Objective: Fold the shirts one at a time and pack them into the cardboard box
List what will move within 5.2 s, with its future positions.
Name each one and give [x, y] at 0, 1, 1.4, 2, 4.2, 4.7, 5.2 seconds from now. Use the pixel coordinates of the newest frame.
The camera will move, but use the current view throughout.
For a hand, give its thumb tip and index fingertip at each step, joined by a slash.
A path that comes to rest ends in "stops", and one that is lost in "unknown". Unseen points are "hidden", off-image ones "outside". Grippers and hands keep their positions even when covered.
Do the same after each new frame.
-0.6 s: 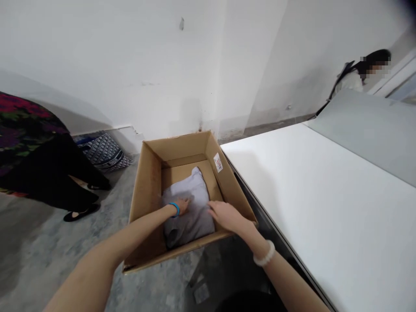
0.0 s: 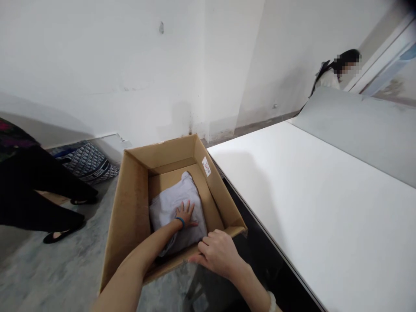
right hand: [189, 259]/[204, 253] outside unknown

